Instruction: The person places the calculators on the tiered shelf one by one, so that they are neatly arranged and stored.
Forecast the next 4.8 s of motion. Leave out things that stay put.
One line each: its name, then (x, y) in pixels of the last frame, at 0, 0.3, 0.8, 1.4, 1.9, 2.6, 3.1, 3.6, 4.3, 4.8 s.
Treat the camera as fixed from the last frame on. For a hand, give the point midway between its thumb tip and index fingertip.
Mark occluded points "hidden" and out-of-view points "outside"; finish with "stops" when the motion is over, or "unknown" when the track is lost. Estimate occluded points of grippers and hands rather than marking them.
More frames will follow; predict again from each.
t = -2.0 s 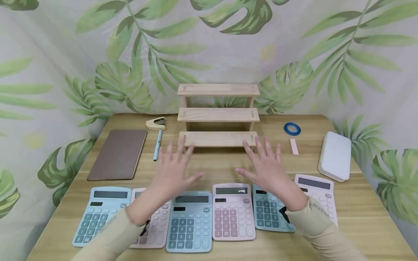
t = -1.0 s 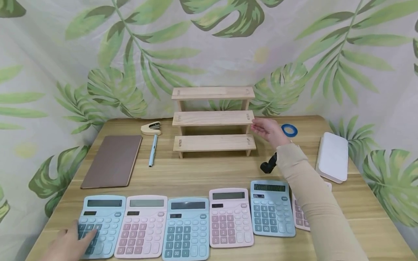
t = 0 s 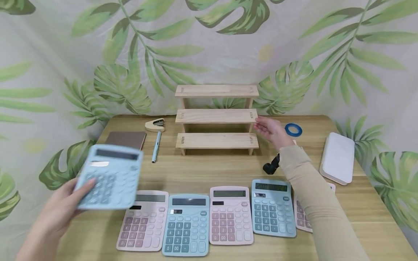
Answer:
light blue calculator: (111, 177) (182, 153) (201, 142) (200, 137) stops
pink calculator: (144, 220) (144, 220) (144, 220) (144, 220) (144, 220) (144, 220) (136, 220) (144, 174) (234, 144) (236, 140)
left hand: (93, 181) (163, 157) (183, 146) (183, 150) (170, 148) (129, 214) (118, 223) (125, 183) (217, 148) (223, 149)

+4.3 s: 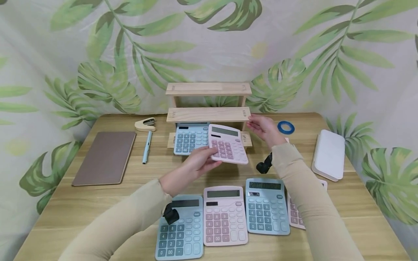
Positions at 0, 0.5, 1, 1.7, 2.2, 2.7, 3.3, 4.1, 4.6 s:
light blue calculator: (181, 227) (181, 227) (181, 227) (181, 227) (181, 227) (179, 227) (171, 220) (186, 126) (192, 114)
left hand: (210, 148) (216, 149) (216, 149) (212, 152) (155, 211) (156, 232) (154, 230) (169, 136) (176, 122)

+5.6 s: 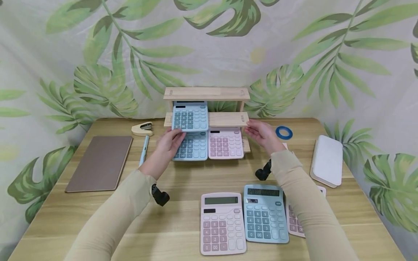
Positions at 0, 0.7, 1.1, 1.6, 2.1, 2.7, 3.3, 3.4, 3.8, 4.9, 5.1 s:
pink calculator: (223, 223) (223, 223) (223, 223) (224, 222) (222, 217) (223, 189) (230, 128) (230, 127) (228, 122) (226, 118) (227, 117)

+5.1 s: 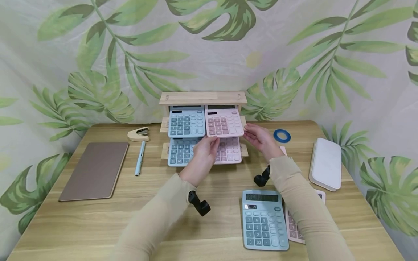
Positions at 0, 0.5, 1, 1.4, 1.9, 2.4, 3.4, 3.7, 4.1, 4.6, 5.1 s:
pink calculator: (224, 121) (221, 120) (187, 126) stops
pink calculator: (294, 228) (294, 228) (294, 228) (294, 228) (294, 228) (294, 228) (302, 211) (266, 176) (222, 134) (194, 102) (188, 96)
left hand: (207, 134) (206, 135) (154, 117) (155, 122) stops
right hand: (237, 125) (237, 125) (236, 125) (236, 126) (280, 150) (320, 229) (325, 218) unknown

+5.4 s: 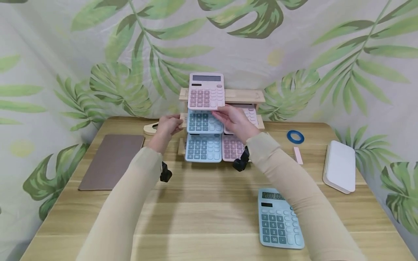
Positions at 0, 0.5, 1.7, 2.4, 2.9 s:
light blue calculator: (280, 217) (280, 217) (281, 218) (270, 210) (264, 137)
right hand: (210, 106) (230, 139) (288, 238) (283, 219) (276, 158)

